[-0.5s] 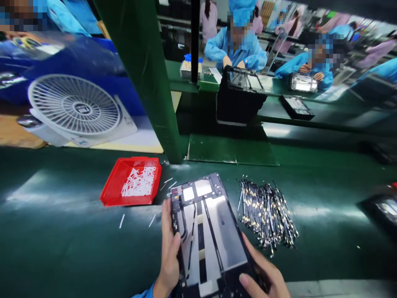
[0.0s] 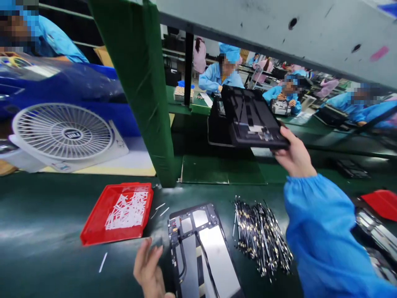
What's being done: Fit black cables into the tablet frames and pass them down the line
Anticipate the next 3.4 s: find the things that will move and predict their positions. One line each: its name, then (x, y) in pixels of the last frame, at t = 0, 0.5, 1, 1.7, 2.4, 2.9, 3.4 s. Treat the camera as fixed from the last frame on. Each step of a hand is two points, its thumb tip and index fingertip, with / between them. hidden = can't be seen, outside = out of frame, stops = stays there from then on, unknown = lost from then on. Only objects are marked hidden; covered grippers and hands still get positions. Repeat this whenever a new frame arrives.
black tablet frame: (253, 118) (234, 104) stops
thin black cable: hidden hidden hidden (272, 247) outside (208, 282) (195, 276)
left hand: (164, 287)/(157, 249) (181, 253)/(183, 242) (181, 257)/(184, 249) (188, 266)/(190, 259) outside outside outside
right hand: (284, 128)/(274, 127) (261, 102)/(249, 112) (258, 165)/(256, 169) (274, 247)/(272, 252) outside outside outside

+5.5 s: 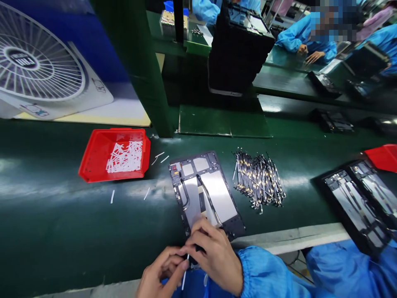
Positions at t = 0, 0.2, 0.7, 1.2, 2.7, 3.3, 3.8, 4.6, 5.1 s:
thin black cable: (187, 263) (187, 260) (181, 246) (181, 210) (193, 212) (194, 208) (194, 207) (194, 204) (194, 204)
left hand: (187, 259)/(186, 255) (190, 253)/(190, 251) (183, 249)/(190, 242) (183, 237)/(187, 234) (195, 198)/(196, 196) (195, 197)/(198, 196) (195, 197)/(198, 196) (190, 231)/(193, 195) (188, 202)/(191, 182)
right hand: (185, 250)/(186, 249) (184, 259)/(185, 253) (162, 253)/(158, 249) (164, 182)/(157, 169) (200, 232)/(195, 232) (199, 232)/(194, 232) (199, 232)/(193, 232) (198, 232)/(196, 215) (198, 280)/(197, 234)

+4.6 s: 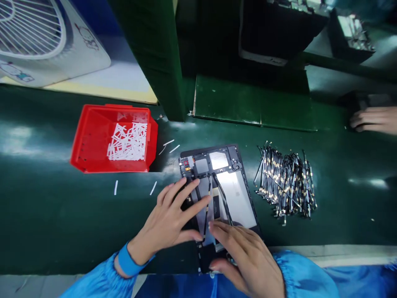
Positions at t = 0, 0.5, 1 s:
black tablet frame: (219, 203) (219, 203) (213, 210)
left hand: (202, 243)/(208, 199) (201, 207)/(207, 185) (193, 235)/(165, 208)
right hand: (215, 260)/(210, 229) outside/(210, 245) (259, 240)/(255, 206)

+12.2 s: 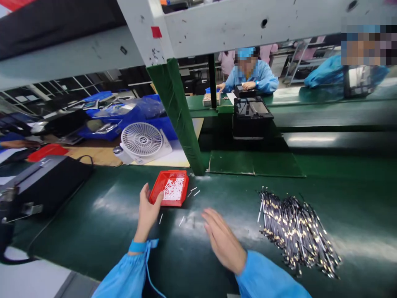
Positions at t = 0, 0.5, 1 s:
loose white paper strips: (194, 191) (185, 212) (157, 243)
right hand: (208, 229)/(202, 218) (180, 204)/(179, 193) (135, 261)/(134, 250)

